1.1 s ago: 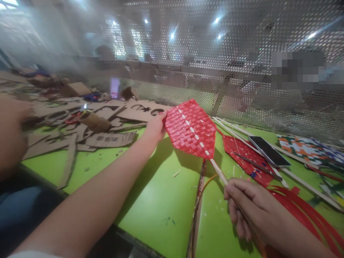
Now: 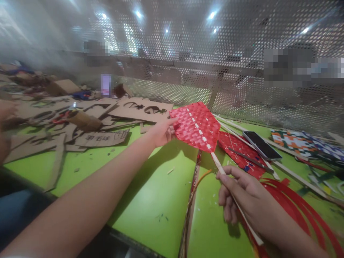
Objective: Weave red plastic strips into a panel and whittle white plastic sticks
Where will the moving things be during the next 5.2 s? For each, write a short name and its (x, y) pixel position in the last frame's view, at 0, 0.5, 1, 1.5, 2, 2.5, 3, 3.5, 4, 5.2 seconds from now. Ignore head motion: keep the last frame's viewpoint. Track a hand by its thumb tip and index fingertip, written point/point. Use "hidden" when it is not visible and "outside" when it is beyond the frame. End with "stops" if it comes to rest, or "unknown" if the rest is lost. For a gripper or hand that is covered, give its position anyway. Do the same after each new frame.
red woven fan with stick handle: (196, 128) (208, 126) (216, 130) (224, 139) (221, 142) (219, 138) (219, 138) (224, 121) (231, 113) (220, 128)
red plastic strip: hidden hidden outside outside (183, 231) (166, 217) (168, 216) (171, 215) (163, 201) (160, 204)
slim metal knife: (249, 159) (249, 159) (249, 159) (249, 159) (249, 159) (237, 152) hidden hidden hidden (224, 161)
left hand: (180, 120)/(181, 121) (202, 137)/(204, 136) (212, 143)/(212, 149) (236, 166)/(220, 175) (221, 167)/(213, 169) (204, 149)/(215, 153) (211, 150)/(211, 156) (206, 139)/(215, 143) (208, 138)/(220, 145) (205, 152)/(203, 154)
right hand: (218, 174)/(216, 183) (216, 180)/(210, 180) (221, 168)/(217, 166) (215, 175)/(215, 170) (231, 168)/(222, 164) (237, 160)/(239, 155) (253, 156)/(248, 153) (250, 153)/(244, 149) (248, 155)/(239, 150) (229, 169)/(219, 165)

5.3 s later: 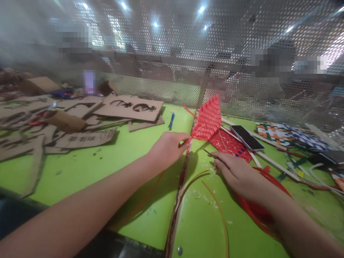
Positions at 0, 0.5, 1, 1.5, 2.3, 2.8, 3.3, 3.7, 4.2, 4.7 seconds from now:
red woven fan with stick handle: (207, 120) (208, 121) (218, 126) (218, 127) (219, 126) (218, 127) (219, 127) (217, 124) (217, 124) (212, 124)
red plastic strip: (147, 200) (150, 200) (152, 203) (150, 203) (149, 205) (151, 203) (152, 203) (155, 204) (156, 205) (160, 202)
left hand: (191, 145)/(191, 145) (194, 151)/(194, 152) (195, 153)/(197, 155) (194, 154)/(196, 158) (194, 156)/(196, 160) (194, 155)/(196, 159) (194, 156)/(197, 159) (194, 155)/(197, 159) (194, 156)/(197, 161) (195, 154)/(198, 156)
right hand: (216, 161)/(207, 158) (211, 156)/(205, 151) (212, 157)/(206, 152) (213, 160)/(206, 155) (214, 161)/(208, 162) (214, 163)/(207, 161) (213, 162)/(208, 166) (214, 163)/(208, 164) (214, 163)/(208, 164) (212, 161)/(207, 160)

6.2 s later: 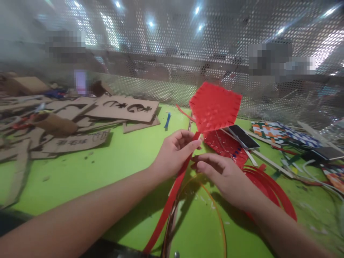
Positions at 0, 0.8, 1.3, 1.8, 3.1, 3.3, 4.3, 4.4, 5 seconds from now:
red woven fan with stick handle: (214, 110) (183, 131) (188, 123) (168, 89) (173, 113) stops
red plastic strip: (173, 195) (153, 177) (152, 177) (110, 207) (127, 181) (126, 184) (119, 204) stops
slim metal knife: (196, 159) (205, 161) (206, 161) hidden (214, 169) stops
short white stick: (246, 150) (246, 150) (246, 150) (246, 150) (241, 146) (240, 145) (222, 145) stops
flat white stick: hidden hidden hidden hidden hidden hidden (223, 125) (219, 123) (226, 95)
left hand: (204, 141)/(196, 140) (168, 118)/(167, 121) (169, 124)/(165, 119) (188, 131)/(185, 130) (171, 133)/(168, 129) unknown
right hand: (196, 162)/(190, 164) (204, 161)/(210, 171) (206, 156)/(211, 168) (179, 140)/(181, 148) (228, 128)/(228, 125) (231, 131)/(232, 127) (225, 137)/(226, 133) (223, 134)/(224, 130) (221, 98)/(223, 95)

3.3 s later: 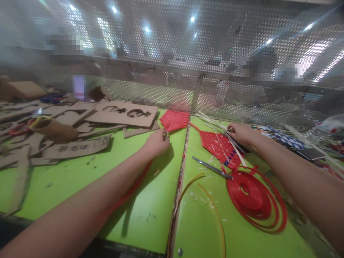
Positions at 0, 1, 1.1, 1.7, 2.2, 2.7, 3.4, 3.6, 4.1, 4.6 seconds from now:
red plastic strip: (133, 187) (127, 208) stops
short white stick: (235, 148) (218, 148) (218, 148) (218, 148) (218, 148) (216, 143) (194, 150) (181, 130) (228, 122) hidden
flat white stick: hidden (219, 129) (215, 128) (221, 103) (189, 155) (187, 153) (184, 146) (178, 135) (226, 125) hidden
right hand: (227, 135)/(227, 131) (221, 141)/(222, 137) (219, 138)/(220, 134) (217, 105)/(219, 103) (194, 150)/(194, 144) (207, 141)/(209, 140) (192, 143)/(193, 146) (188, 151)/(188, 155) (231, 126)/(232, 121) (229, 133)/(230, 131)

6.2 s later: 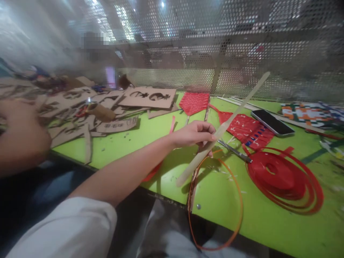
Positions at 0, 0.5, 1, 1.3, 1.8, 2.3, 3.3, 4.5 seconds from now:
slim metal knife: (235, 151) (235, 151) (235, 151) (235, 151) (235, 151) (235, 151) (239, 127) (231, 133)
long white stick: (221, 131) (223, 132) (220, 134) (218, 146) (210, 158) (200, 161) (191, 158) (201, 157)
left hand: (219, 142)/(214, 140) (224, 143)/(217, 142) (220, 145)/(217, 137) (230, 154)/(226, 150) (228, 154)/(219, 156) (217, 145)/(218, 140) (213, 123)/(211, 131) (223, 133)/(223, 145)

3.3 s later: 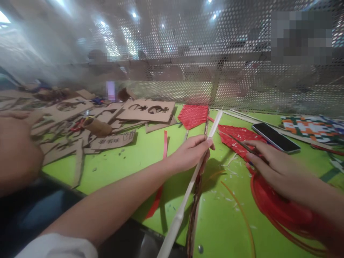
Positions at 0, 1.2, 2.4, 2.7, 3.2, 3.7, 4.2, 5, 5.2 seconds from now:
slim metal knife: (243, 145) (235, 153) (241, 146) (260, 137) (242, 145) (234, 155) (240, 147) (246, 144) (276, 129)
long white stick: (192, 182) (203, 184) (200, 181) (199, 182) (199, 183) (198, 184) (199, 185) (199, 186) (208, 190)
left hand: (214, 141)/(212, 150) (226, 156)/(228, 169) (225, 154)/(222, 170) (225, 153)/(223, 168) (227, 152)/(223, 167) (223, 149)/(221, 164) (226, 152)/(222, 167) (226, 155)/(222, 172) (231, 163)/(226, 181)
right hand: (247, 154)/(240, 146) (241, 165)/(228, 159) (249, 156)/(238, 148) (261, 146)/(252, 138) (243, 159)/(233, 153) (240, 162)/(227, 159) (240, 159)/(229, 153) (248, 154)/(239, 146) (272, 140)/(264, 131)

